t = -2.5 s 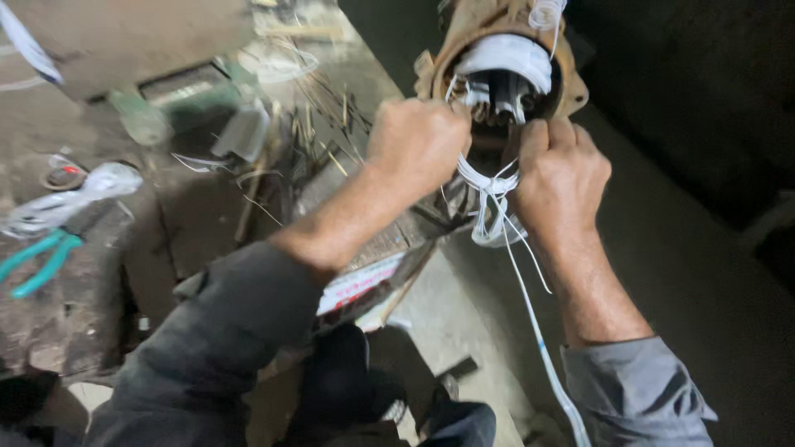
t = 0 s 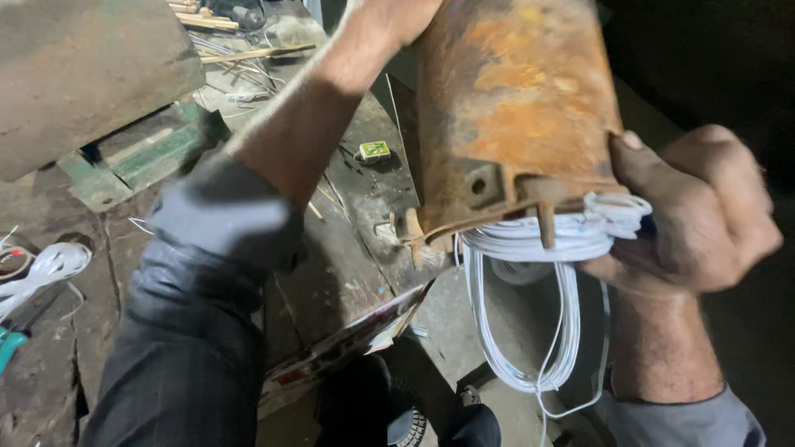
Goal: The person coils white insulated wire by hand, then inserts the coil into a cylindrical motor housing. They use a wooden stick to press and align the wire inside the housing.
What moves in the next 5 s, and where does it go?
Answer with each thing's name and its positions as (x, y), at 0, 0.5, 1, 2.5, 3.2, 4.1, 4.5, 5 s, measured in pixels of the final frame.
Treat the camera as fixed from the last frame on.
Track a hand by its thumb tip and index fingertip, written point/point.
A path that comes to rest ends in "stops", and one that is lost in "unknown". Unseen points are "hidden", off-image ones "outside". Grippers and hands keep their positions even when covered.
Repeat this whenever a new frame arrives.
rusty cylindrical motor housing: (515, 112) (486, 123) (523, 151) stops
white insulated wire coil: (522, 323) (522, 323) (522, 323) (504, 268) (527, 301) (521, 261) (526, 266) (535, 279)
right hand: (553, 208)/(620, 160) (519, 154)/(571, 140) (552, 222)/(611, 175) (525, 282)/(522, 252) (526, 322)/(555, 298) (543, 268)/(626, 124) (549, 280)/(619, 123) (547, 299)/(636, 141)

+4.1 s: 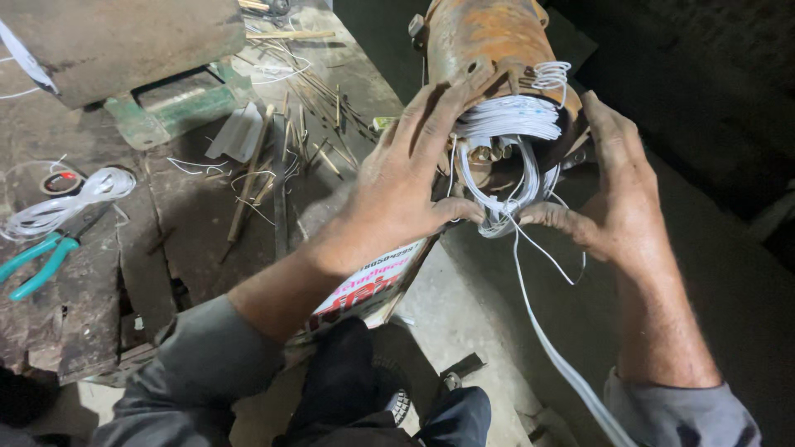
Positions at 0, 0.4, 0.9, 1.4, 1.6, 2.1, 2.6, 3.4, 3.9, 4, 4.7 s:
rusty cylindrical motor housing: (494, 75) (494, 75) (494, 75) (514, 87) (485, 75) (472, 90) stops
white insulated wire coil: (499, 192) (503, 200) (510, 207) (511, 201) (490, 160) (480, 162) (502, 185) (476, 164) stops
left hand: (478, 222)/(447, 90) (477, 225)/(478, 191) (489, 239)/(490, 214) (493, 221)/(484, 204) (462, 186)/(466, 167) (447, 188)/(431, 130) (465, 207)/(459, 132) (439, 204)/(425, 137) (436, 208)/(423, 145) (431, 202)/(415, 171) (485, 264)/(523, 206)
right hand: (521, 222)/(593, 96) (525, 231)/(587, 94) (522, 244)/(597, 106) (522, 208)/(600, 107) (507, 173)/(571, 88) (519, 190)/(521, 169) (526, 201)/(521, 181) (480, 248)/(502, 226) (552, 221)/(552, 231) (565, 208)/(561, 218) (468, 301)/(478, 307)

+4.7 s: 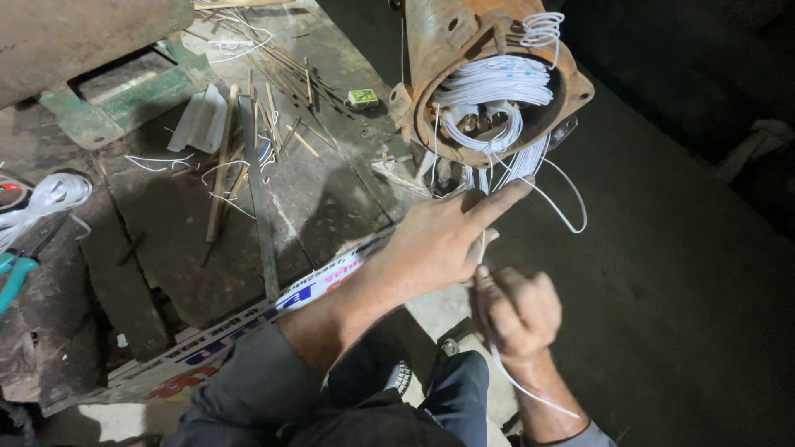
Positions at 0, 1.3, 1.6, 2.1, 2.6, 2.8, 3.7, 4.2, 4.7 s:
left hand: (489, 235)/(525, 172) (467, 168)/(492, 102) (461, 168)/(486, 107) (464, 177)/(493, 117) (415, 160)/(408, 130) (410, 159)/(397, 150) (426, 213)/(456, 163) (435, 244)/(440, 229) (426, 222)/(438, 212)
right hand: (476, 274)/(488, 278) (500, 156)/(510, 168) (511, 170)/(518, 174) (530, 204)/(538, 215) (450, 332)/(460, 324) (363, 276)/(372, 264) (449, 219)/(455, 181) (476, 225)/(480, 223) (451, 250)/(456, 253)

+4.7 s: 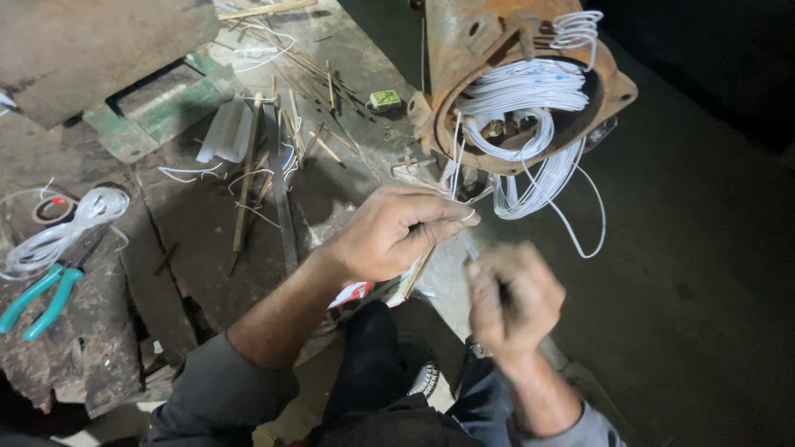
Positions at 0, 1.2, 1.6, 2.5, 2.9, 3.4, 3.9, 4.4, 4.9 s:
rusty cylindrical motor housing: (512, 56) (512, 56) (512, 56) (512, 56) (512, 56) (554, 50) (545, 18) (515, 17) (515, 17)
white insulated wire coil: (508, 139) (508, 139) (508, 139) (508, 139) (508, 139) (508, 139) (508, 139) (508, 139) (499, 84)
left hand: (451, 228)/(463, 217) (444, 226)/(458, 212) (444, 233)/(452, 221) (444, 227)/(440, 211) (421, 159)/(400, 99) (518, 226)/(532, 192) (398, 118)/(386, 79) (468, 176)/(471, 140) (464, 183)/(467, 179)
right hand: (476, 256)/(482, 259) (451, 234)/(456, 232) (465, 205)/(471, 202) (469, 224)/(459, 210) (505, 291)/(531, 269) (609, 110)/(642, 73) (642, 40)/(652, 12) (563, 164)/(577, 150) (467, 119)/(516, 53)

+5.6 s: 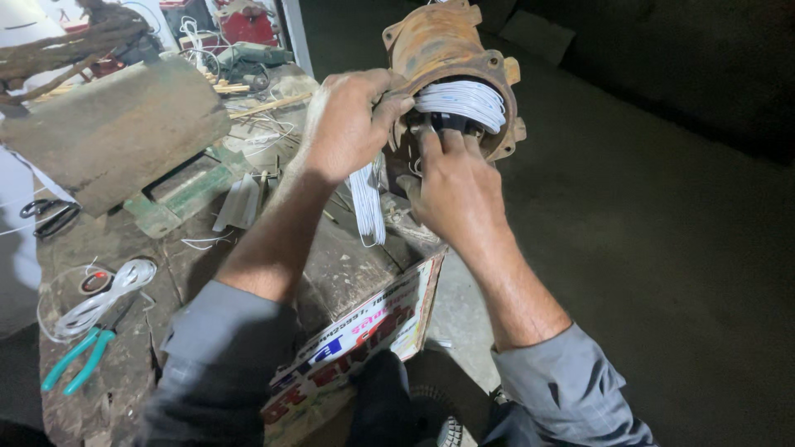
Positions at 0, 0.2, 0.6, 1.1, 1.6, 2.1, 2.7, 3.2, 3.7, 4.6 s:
white insulated wire coil: (435, 143) (433, 144) (443, 162) (450, 146) (450, 146) (450, 146) (450, 146) (473, 153) (448, 150) (463, 160)
long wooden stick: (262, 199) hidden hidden hidden (262, 197) (260, 172) (536, 217) (529, 176) (556, 158) (525, 161)
left hand: (406, 102)/(402, 84) (402, 101)/(397, 84) (420, 102)/(415, 86) (326, 184)/(301, 175) (281, 210)/(270, 198) (275, 165)/(261, 137) (496, 237)/(476, 183) (462, 156)/(475, 135) (480, 169)/(456, 133) (492, 189)/(486, 160)
right hand: (406, 179)/(429, 135) (400, 163)/(424, 138) (441, 199)/(444, 173) (507, 229)/(526, 211) (527, 279)/(530, 275) (472, 284)/(478, 270) (599, 363)/(607, 272) (646, 193)/(609, 121) (618, 161)/(532, 150) (673, 155)/(557, 153)

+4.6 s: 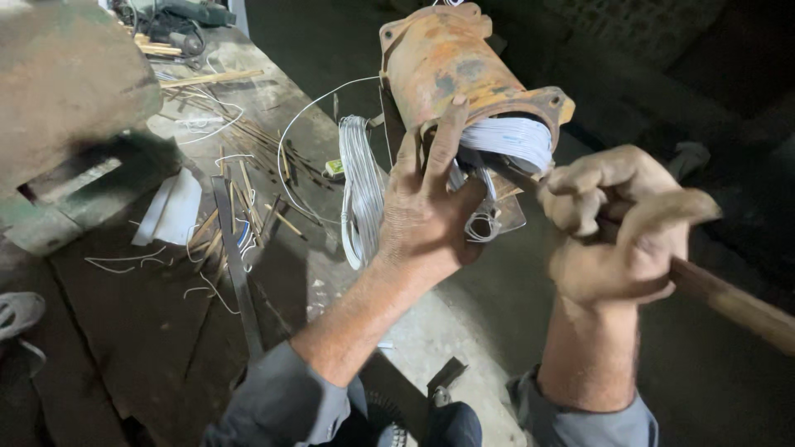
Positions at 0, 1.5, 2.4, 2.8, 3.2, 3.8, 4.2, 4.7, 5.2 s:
white insulated wire coil: (479, 196) (475, 202) (455, 192) (463, 190) (470, 183) (471, 190) (467, 190) (455, 190) (455, 186)
long wooden stick: (652, 258) (634, 284) (626, 256) (638, 252) (652, 212) (651, 262) (653, 245) (645, 228) (591, 291)
left hand: (484, 217)/(482, 187) (486, 204)/(474, 168) (455, 213)/(437, 195) (472, 201)/(451, 176) (467, 212)/(460, 174) (473, 200)/(473, 178) (482, 201)/(472, 177) (464, 202)/(450, 187) (452, 201)/(431, 191)
right hand: (733, 236)/(576, 199) (748, 304)/(625, 243) (726, 269)/(584, 236) (737, 275)/(609, 220) (767, 233)/(600, 195) (736, 245)/(583, 234) (742, 260)/(606, 201) (778, 240)/(632, 217) (767, 406)/(637, 341)

